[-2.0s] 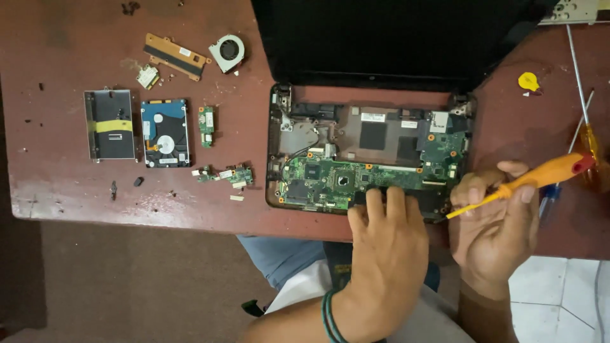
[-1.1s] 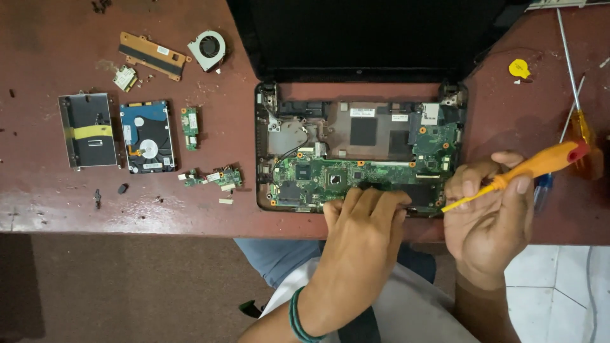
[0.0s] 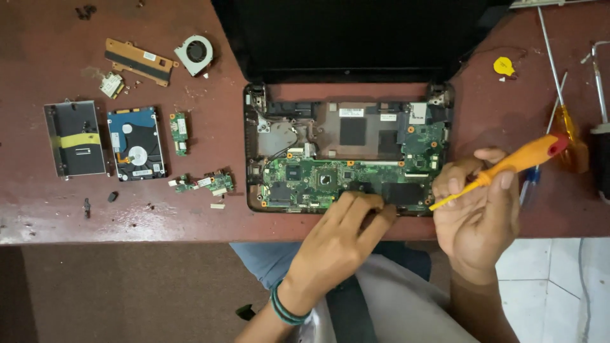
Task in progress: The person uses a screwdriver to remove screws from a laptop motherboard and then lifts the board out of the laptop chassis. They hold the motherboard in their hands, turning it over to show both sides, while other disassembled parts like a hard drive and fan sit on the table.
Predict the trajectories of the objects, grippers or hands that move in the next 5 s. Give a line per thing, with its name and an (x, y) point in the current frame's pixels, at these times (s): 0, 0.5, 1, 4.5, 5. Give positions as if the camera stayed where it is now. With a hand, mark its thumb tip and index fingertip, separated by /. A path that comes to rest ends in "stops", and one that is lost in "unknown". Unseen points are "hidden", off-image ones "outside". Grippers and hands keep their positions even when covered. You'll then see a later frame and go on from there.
orange screwdriver with red cap: (508, 166) (509, 165) (430, 205) hidden (521, 166)
left hand: (378, 213)/(389, 211) (387, 217)/(393, 211) (382, 215)/(387, 207) (399, 239)/(406, 233) (371, 211)/(373, 196)
right hand: (507, 178)/(479, 158) (506, 178)/(479, 159) (420, 216)/(419, 199) unknown

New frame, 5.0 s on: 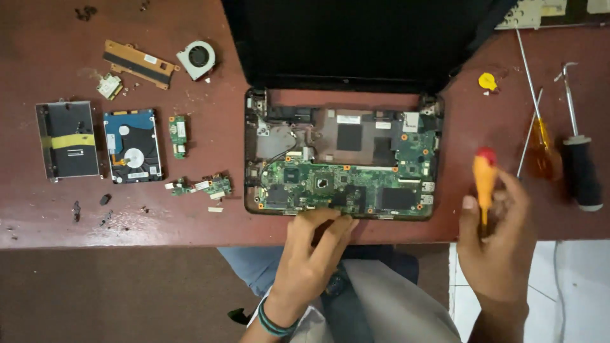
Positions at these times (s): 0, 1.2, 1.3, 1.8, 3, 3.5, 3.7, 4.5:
orange screwdriver with red cap: (484, 186) (481, 176) (481, 176) (481, 176) (489, 162) (479, 197) (496, 187) (488, 193)
left hand: (348, 228)/(349, 214) (285, 175)/(273, 178) (281, 168)/(273, 177) (280, 166)/(273, 177) (254, 181)/(274, 174) (257, 170)/(269, 179) (264, 171)/(265, 175) (266, 170)/(274, 172)
right hand: (472, 201)/(499, 174) (374, 205)/(382, 195) (370, 213)/(380, 195) (350, 215)/(354, 170) (482, 165)/(500, 137) (488, 198)/(488, 174) (481, 181)/(498, 165) (475, 175)/(486, 176)

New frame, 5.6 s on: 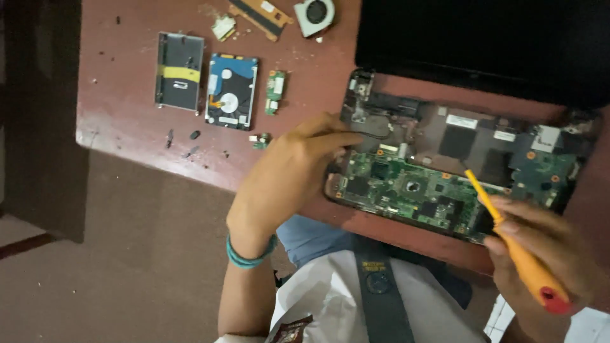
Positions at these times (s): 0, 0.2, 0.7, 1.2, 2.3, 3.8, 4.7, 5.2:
orange screwdriver with red cap: (517, 248) (507, 243) (469, 204) (391, 158) (347, 147) (330, 179) (350, 155) (334, 178)
left hand: (322, 153)/(362, 140) (320, 153)/(361, 142) (334, 154)/(351, 138) (344, 173)/(341, 135) (327, 173)/(309, 125) (333, 199)/(357, 144) (324, 199)/(361, 177) (351, 208)/(327, 190)
right hand: (488, 235)/(505, 221) (479, 239)/(493, 221) (448, 215)/(459, 188) (370, 164)/(396, 133) (337, 165)/(333, 121) (353, 166)/(337, 154) (368, 151)/(358, 112) (337, 185)/(324, 160)

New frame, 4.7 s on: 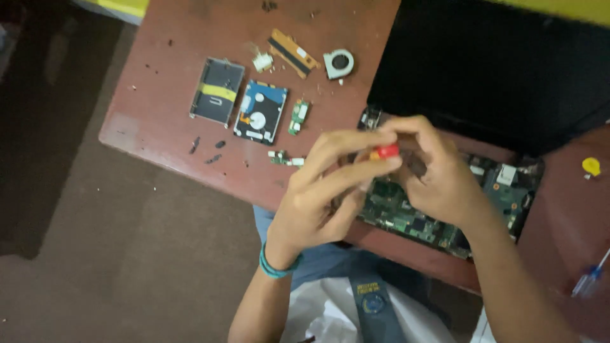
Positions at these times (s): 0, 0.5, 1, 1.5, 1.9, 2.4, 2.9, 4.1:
orange screwdriver with red cap: (383, 153) (367, 170) (358, 157) (361, 163) (383, 151) (418, 143) (418, 148) (439, 127)
left hand: (367, 179)/(396, 163) (384, 188)/(368, 174) (380, 180)/(359, 164) (371, 181)/(357, 153) (349, 184)/(352, 170) (342, 184)/(338, 180) (200, 190)/(197, 185) (257, 188)/(260, 182)
right hand: (383, 163)/(378, 133) (359, 186)/(351, 165) (361, 175)/(347, 148) (366, 172)/(358, 158) (374, 167)/(364, 146) (405, 157)/(400, 137) (422, 150)/(414, 129) (439, 139)/(429, 116)

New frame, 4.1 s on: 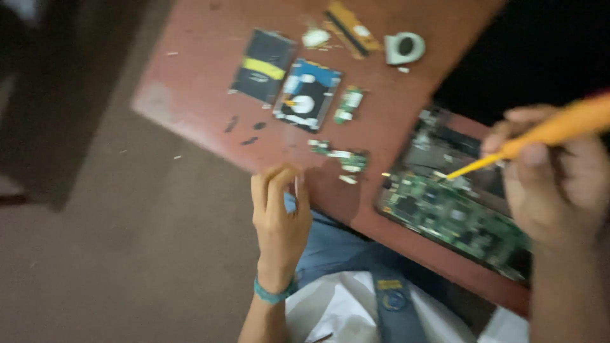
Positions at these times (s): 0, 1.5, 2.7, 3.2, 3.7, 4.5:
orange screwdriver with red cap: (539, 136) outside stops
green laptop motherboard: (477, 224) (508, 232) (517, 233) outside (574, 235) (545, 222)
left hand: (301, 179)/(305, 173) (447, 174)/(428, 178) (434, 189)/(441, 157) (432, 200)/(432, 208) (436, 180)/(443, 169) (456, 182)/(445, 180)
right hand: (531, 150)/(518, 119) (491, 263)/(519, 212) (489, 259)/(526, 210) outside (544, 272)/(609, 218) (520, 254)/(567, 205)

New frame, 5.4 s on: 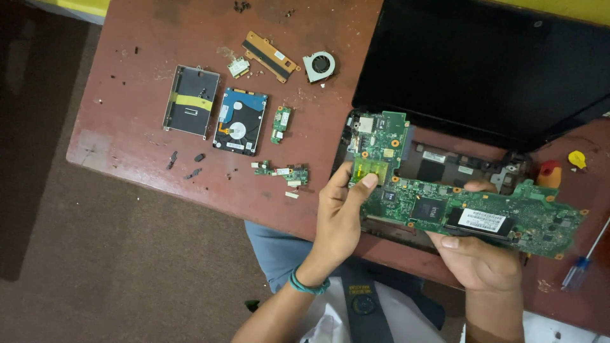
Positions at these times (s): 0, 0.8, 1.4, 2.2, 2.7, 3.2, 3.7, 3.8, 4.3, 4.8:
green laptop motherboard: (448, 208) (455, 199) (454, 201) (453, 208) (465, 216) (489, 215) (457, 206) (454, 201) stops
left hand: (370, 175)/(374, 187) (355, 176)/(343, 194) (356, 181)/(345, 197) (351, 161)/(353, 164) (388, 196)/(377, 186) (451, 260)/(430, 195) (358, 154)/(368, 135) (348, 145)/(397, 132) (345, 145)/(393, 135) (356, 150)/(396, 132)
right hand: (448, 239)/(467, 189) (463, 227)/(471, 169) (459, 232)/(474, 175) (465, 237)/(479, 183) (481, 240)/(494, 187) (499, 249)/(505, 191) (454, 248)/(482, 179) (449, 243)/(473, 173) (448, 243)/(469, 176) (455, 239)/(473, 170)

